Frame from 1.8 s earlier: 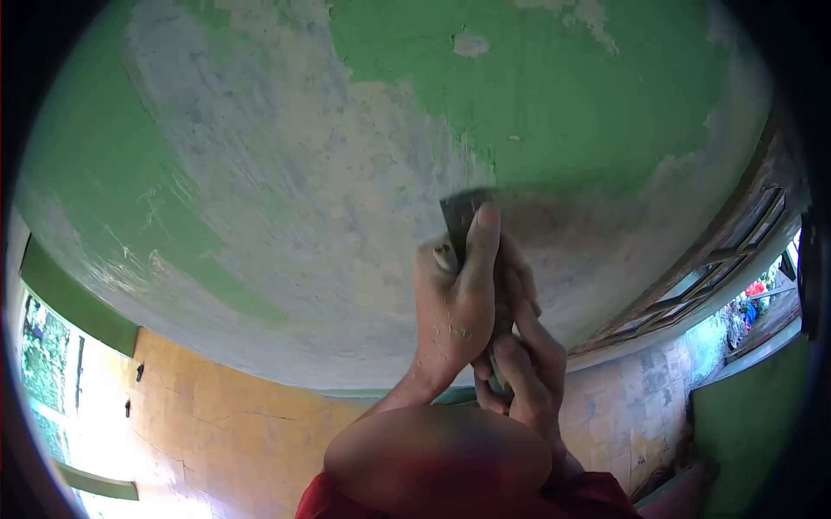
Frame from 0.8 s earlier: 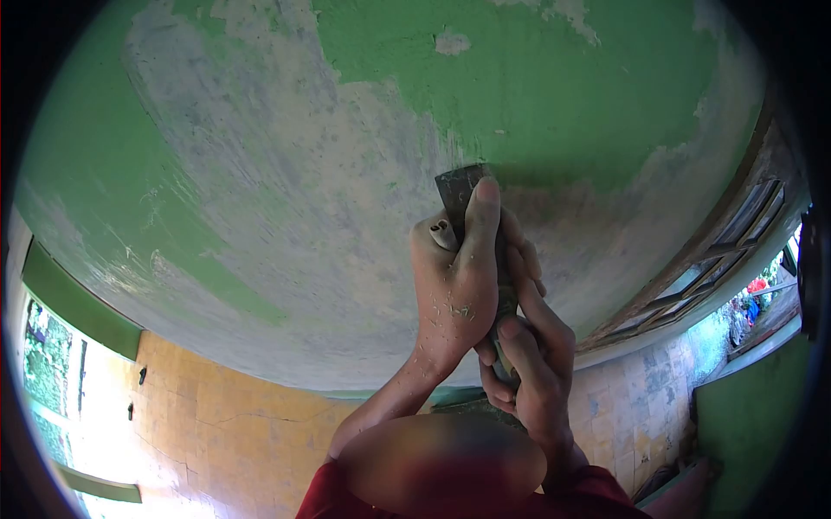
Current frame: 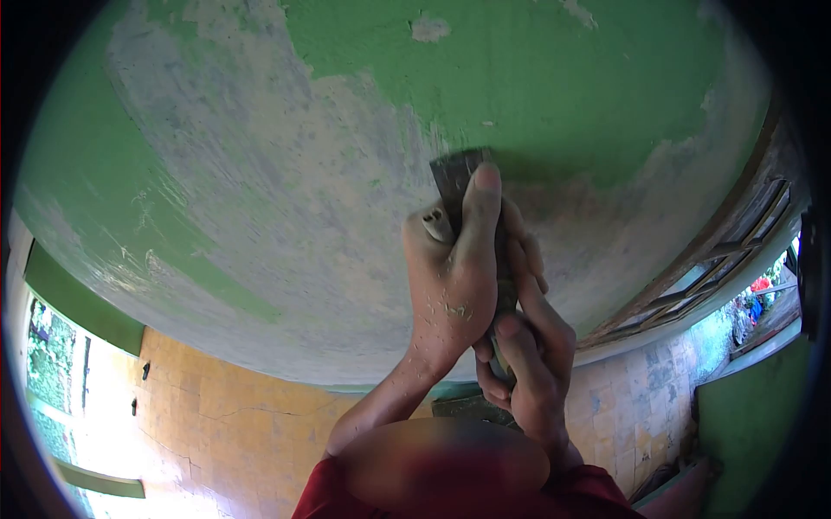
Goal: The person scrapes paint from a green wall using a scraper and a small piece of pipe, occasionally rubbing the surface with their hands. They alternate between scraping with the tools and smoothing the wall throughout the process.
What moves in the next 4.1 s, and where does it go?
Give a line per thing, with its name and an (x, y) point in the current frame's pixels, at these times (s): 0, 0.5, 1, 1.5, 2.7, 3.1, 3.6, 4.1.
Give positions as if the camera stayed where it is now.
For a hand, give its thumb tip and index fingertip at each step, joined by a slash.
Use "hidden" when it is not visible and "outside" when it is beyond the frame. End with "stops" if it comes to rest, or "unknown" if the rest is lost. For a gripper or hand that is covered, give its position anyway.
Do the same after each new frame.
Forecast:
metal paint scraper: (483, 250) (479, 257) (474, 256) (475, 261) (483, 274) (482, 278) (485, 273) (490, 284)
small gray rolled pipe-like piece: (436, 226) (433, 229) (426, 230) (429, 236) (440, 247) (437, 250) (438, 245) (443, 250)
left hand: (482, 187)/(511, 256) (477, 171)/(507, 240) (475, 173)/(500, 239) (475, 179)/(501, 243) (482, 188)/(507, 253) (479, 198)/(503, 257) (483, 184)/(507, 248) (483, 214)/(498, 261)

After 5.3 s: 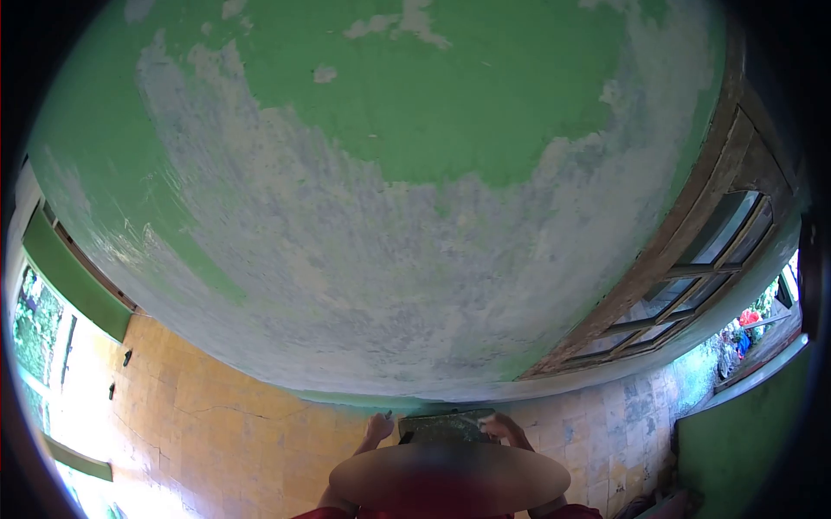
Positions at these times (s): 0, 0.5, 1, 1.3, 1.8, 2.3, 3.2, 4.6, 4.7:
metal paint scraper: hidden (511, 357) (550, 265) (551, 259) (549, 260) (546, 263) (545, 261) (550, 255) (550, 249)
small gray rolled pipe-like piece: (387, 416) (447, 363) (519, 226) (517, 222) (516, 227) (514, 231) (515, 225) (519, 218) (519, 211)
left hand: (393, 417)/(389, 419) (466, 353)/(476, 354) (541, 197)/(567, 226) (543, 185)/(569, 230) (545, 192)/(569, 246) (545, 198)/(566, 255) (545, 192)/(564, 250) (550, 179)/(570, 245) (549, 176)/(571, 241)
right hand: (480, 428)/(477, 425) (518, 393)/(527, 350) (552, 306)/(559, 244) (548, 305)/(557, 240) (548, 313)/(558, 252) (542, 323)/(555, 260) (542, 321)/(553, 259) (544, 308)/(561, 248) (542, 312)/(558, 251)

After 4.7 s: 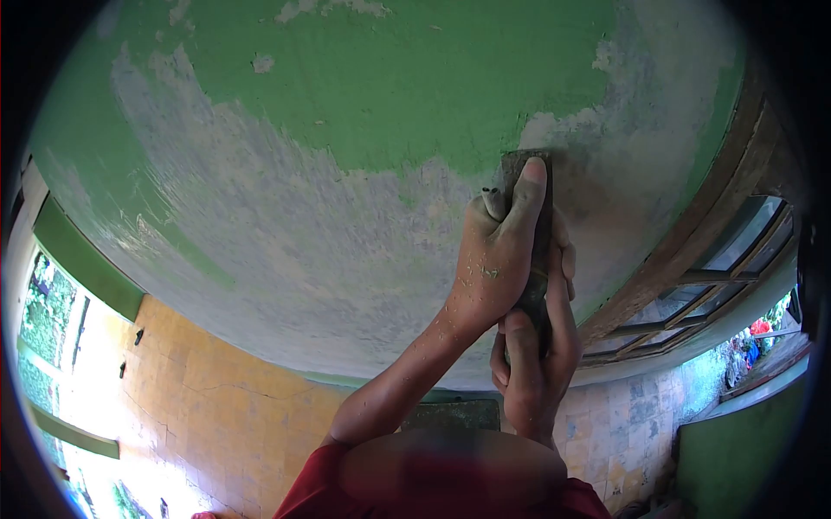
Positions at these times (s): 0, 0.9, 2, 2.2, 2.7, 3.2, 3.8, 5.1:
metal paint scraper: (531, 249) (532, 254) (408, 378) (392, 373) (470, 251) (506, 230) (510, 232) (523, 238)
small gray rolled pipe-like piece: (493, 202) (495, 206) (452, 394) (511, 340) (563, 194) (593, 203) (600, 212) (613, 220)
left hand: (531, 160)/(557, 240) (534, 171)/(562, 234) (414, 388)/(419, 367) (407, 391)/(381, 349) (487, 258)/(461, 180) (518, 253)/(525, 171) (513, 251)/(511, 175) (524, 264)/(529, 181)
right hand: (516, 322)/(545, 251) (526, 316)/(549, 249) (463, 410)/(458, 377) (523, 346)/(516, 314) (571, 196)/(575, 166) (584, 215)/(597, 187) (594, 236)/(605, 196) (609, 248)/(608, 209)

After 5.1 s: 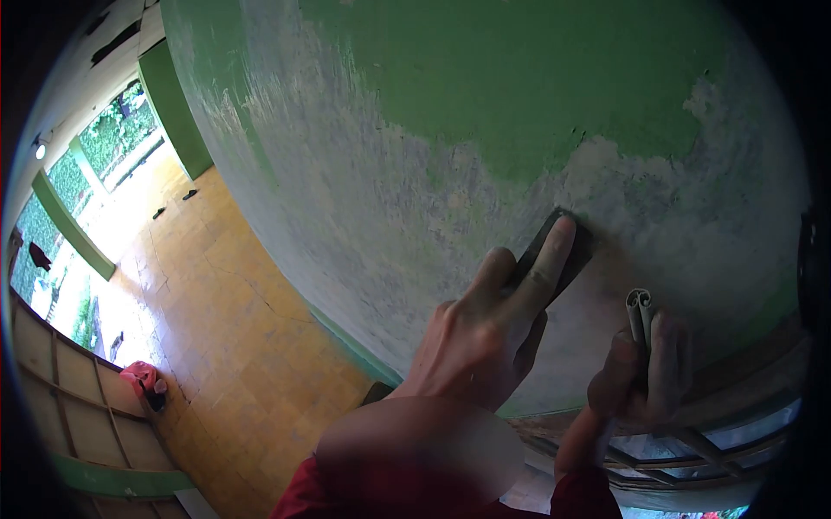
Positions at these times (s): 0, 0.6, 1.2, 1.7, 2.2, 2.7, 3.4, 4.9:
metal paint scraper: (530, 279) (531, 258) (535, 256) (531, 252) (536, 239) (540, 231) (511, 326) (529, 260)
small gray rolled pipe-like piece: (640, 319) (645, 328) (642, 328) (642, 323) (643, 325) (646, 332) (653, 343) (642, 336)
left hand: (519, 308)/(565, 219) (515, 285)/(565, 192) (540, 268)/(573, 164) (533, 264)/(573, 157) (538, 258)/(579, 151) (524, 269)/(569, 164) (508, 338)/(536, 267) (542, 284)/(552, 194)
right hand: (617, 347)/(643, 304) (617, 359)/(641, 315) (620, 355)/(638, 312) (618, 353)/(644, 311) (619, 345)/(662, 313) (620, 338)/(652, 318) (623, 361)/(658, 334) (625, 353)/(661, 326)

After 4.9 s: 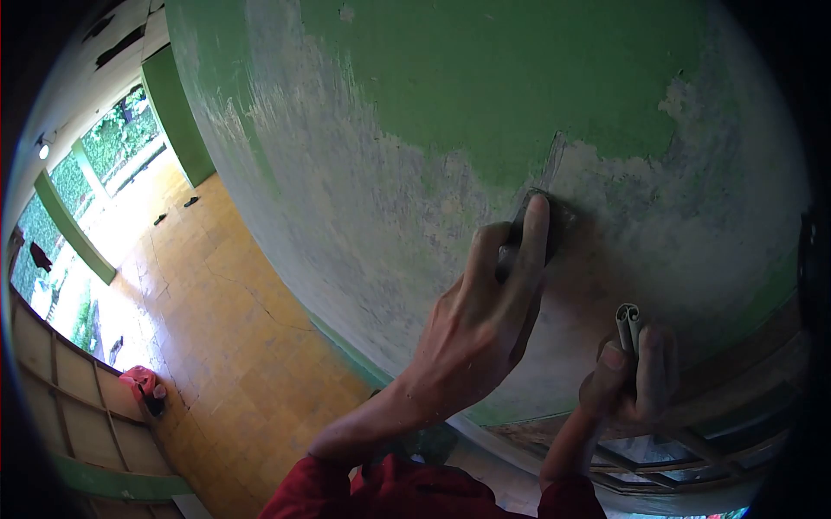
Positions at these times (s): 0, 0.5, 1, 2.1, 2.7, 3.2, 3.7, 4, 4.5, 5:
metal paint scraper: (517, 259) (516, 260) (521, 256) (522, 253) (522, 255) (520, 235) (362, 384) (355, 385) (323, 367) (322, 354)
small gray rolled pipe-like piece: (628, 330) (626, 333) (618, 339) (611, 337) (611, 336) (613, 332) (613, 281) (562, 197) (607, 163) (620, 167)
left hand: (531, 284)/(536, 197) (499, 288)/(519, 204) (505, 281)/(533, 183) (507, 269)/(540, 176) (510, 268)/(543, 173) (508, 246)/(538, 152) (374, 374)/(368, 357) (366, 365)/(375, 363) (340, 344)/(349, 352) (340, 334)/(350, 344)
right hand: (613, 347)/(647, 318) (612, 348)/(646, 324) (597, 343)/(631, 323) (596, 343)/(626, 322) (599, 344)/(630, 323) (597, 346)/(624, 318) (613, 307)/(638, 255) (599, 234)/(562, 168) (615, 212)/(579, 173) (605, 228)/(568, 180)

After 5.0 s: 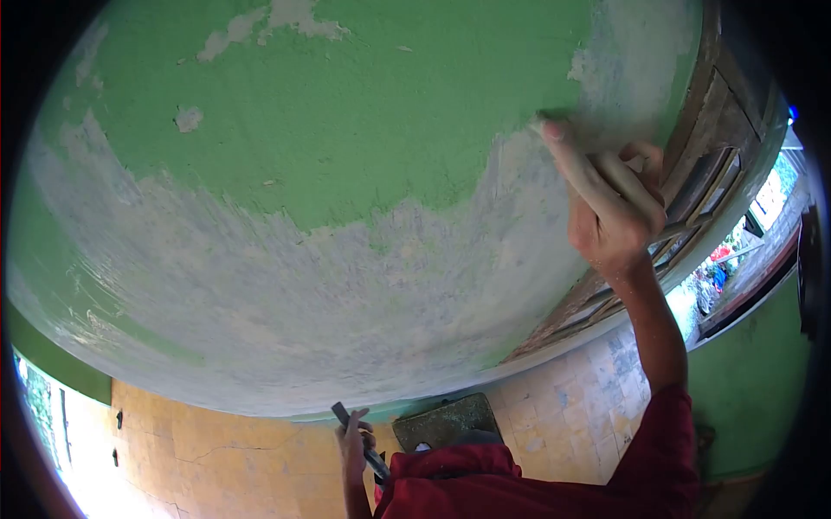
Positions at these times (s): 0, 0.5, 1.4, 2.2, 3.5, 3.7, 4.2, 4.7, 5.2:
metal paint scraper: (360, 440) (337, 437) (298, 388) (295, 380) (337, 409) (403, 410) (448, 382) (496, 261) (496, 261)
small gray rolled pipe-like piece: (548, 134) (498, 218) (485, 227) (473, 200) (413, 369) (423, 382) (474, 329) (266, 301) (265, 315)
left hand: (355, 412)/(368, 412) (330, 411)/(344, 410) (293, 356)/(313, 370) (296, 352)/(308, 364) (329, 378)/(363, 399) (397, 382)/(429, 402) (472, 353)/(497, 328) (310, 333)/(301, 279) (309, 338)/(299, 298)
right hand: (555, 182)/(522, 169) (502, 251)/(471, 220) (523, 246)/(512, 198) (515, 219)/(496, 167) (419, 385)/(412, 347) (424, 405)/(433, 362) (449, 387)/(456, 343) (480, 278)/(497, 209) (487, 264)/(501, 211)

